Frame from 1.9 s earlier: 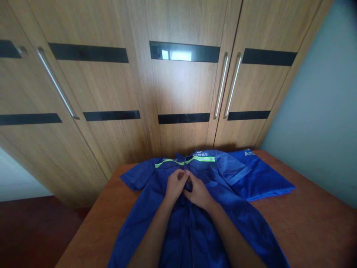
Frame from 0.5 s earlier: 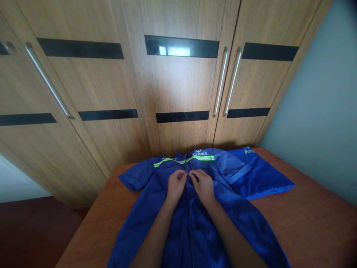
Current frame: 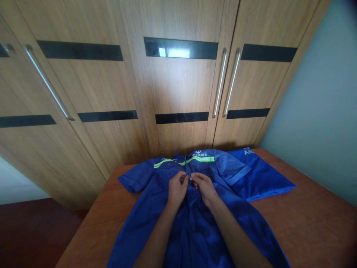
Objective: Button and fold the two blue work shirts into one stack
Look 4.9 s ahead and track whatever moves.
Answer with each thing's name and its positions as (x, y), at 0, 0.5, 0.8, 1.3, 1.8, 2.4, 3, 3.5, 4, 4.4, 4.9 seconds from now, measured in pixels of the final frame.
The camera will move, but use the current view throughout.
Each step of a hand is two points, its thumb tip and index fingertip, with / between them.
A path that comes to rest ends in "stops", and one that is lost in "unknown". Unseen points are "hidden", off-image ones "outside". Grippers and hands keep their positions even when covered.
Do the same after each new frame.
blue work shirt with reflective stripe: (190, 205) (190, 206) (191, 202) stops
left hand: (187, 177)/(189, 178) (189, 181)/(193, 184) (183, 166)/(188, 166) (187, 167)/(187, 166) (190, 166)/(189, 169) (178, 152)/(179, 155) (185, 163)/(187, 163) (184, 163)/(186, 163) (184, 165)/(186, 166) (185, 166)/(188, 166) (187, 167)/(187, 168)
right hand: (192, 175)/(190, 177) (188, 166)/(188, 166) (194, 164)/(192, 165) (197, 162)/(196, 161) (196, 163)/(194, 163) (195, 161)/(193, 159) (190, 164)/(188, 160) (190, 165)/(188, 161) (189, 167)/(186, 163) stops

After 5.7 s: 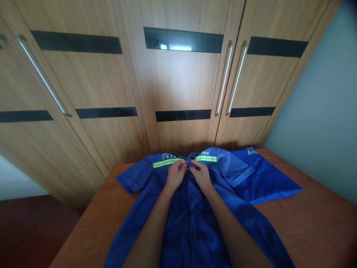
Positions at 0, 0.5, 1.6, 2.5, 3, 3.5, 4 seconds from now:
blue work shirt with reflective stripe: (192, 201) (192, 201) (192, 201) (192, 201) (192, 202) (188, 211) (189, 209)
left hand: (186, 165)/(187, 167) (185, 164)/(187, 165) (186, 163)/(187, 164) (182, 167)/(184, 172) (185, 177)/(185, 173) (170, 169)/(171, 170) (169, 160)/(171, 159)
right hand: (190, 166)/(187, 161) (190, 167)/(187, 162) (189, 166)/(186, 163) (197, 167)/(194, 168) (194, 175)/(193, 167) (188, 163)/(191, 163) (194, 153)/(191, 156)

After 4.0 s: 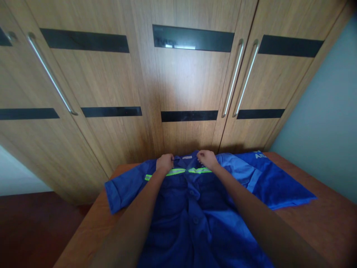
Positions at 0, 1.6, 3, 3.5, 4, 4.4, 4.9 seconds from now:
blue work shirt with reflective stripe: (194, 213) (189, 222) (185, 228) (188, 231) (192, 233) (190, 227) (189, 223)
left hand: (173, 161)/(175, 160) (146, 247)/(147, 218) unknown
right hand: (199, 155)/(196, 158) (218, 242)/(212, 214) outside unknown

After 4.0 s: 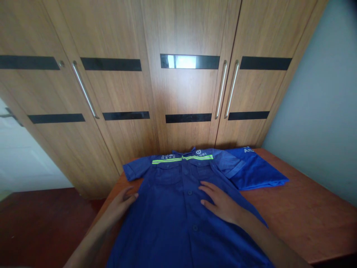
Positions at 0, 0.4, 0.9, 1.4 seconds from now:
left hand: (141, 189)/(141, 186) (146, 172)/(148, 172) (137, 168)/(135, 169) (138, 188)/(140, 193)
right hand: (203, 202)/(199, 189) (190, 200)/(187, 184) stops

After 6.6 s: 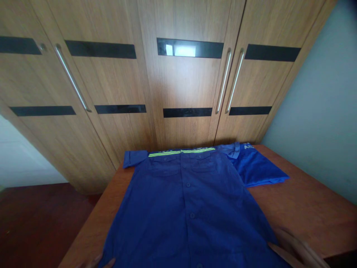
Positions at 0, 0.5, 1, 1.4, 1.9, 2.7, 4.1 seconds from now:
blue work shirt with reflective stripe: hidden hidden (183, 200) (182, 194) (181, 195) (179, 193) (176, 199)

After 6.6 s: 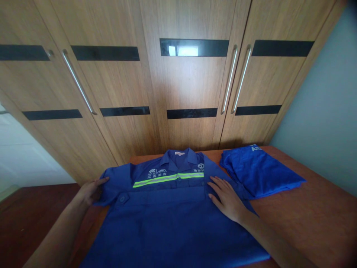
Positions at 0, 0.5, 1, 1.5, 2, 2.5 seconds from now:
right hand: (211, 195)/(207, 184) (211, 196)/(207, 184) (211, 195)/(207, 184) (211, 195)/(207, 185) (211, 195)/(207, 185) (154, 170)/(153, 165)

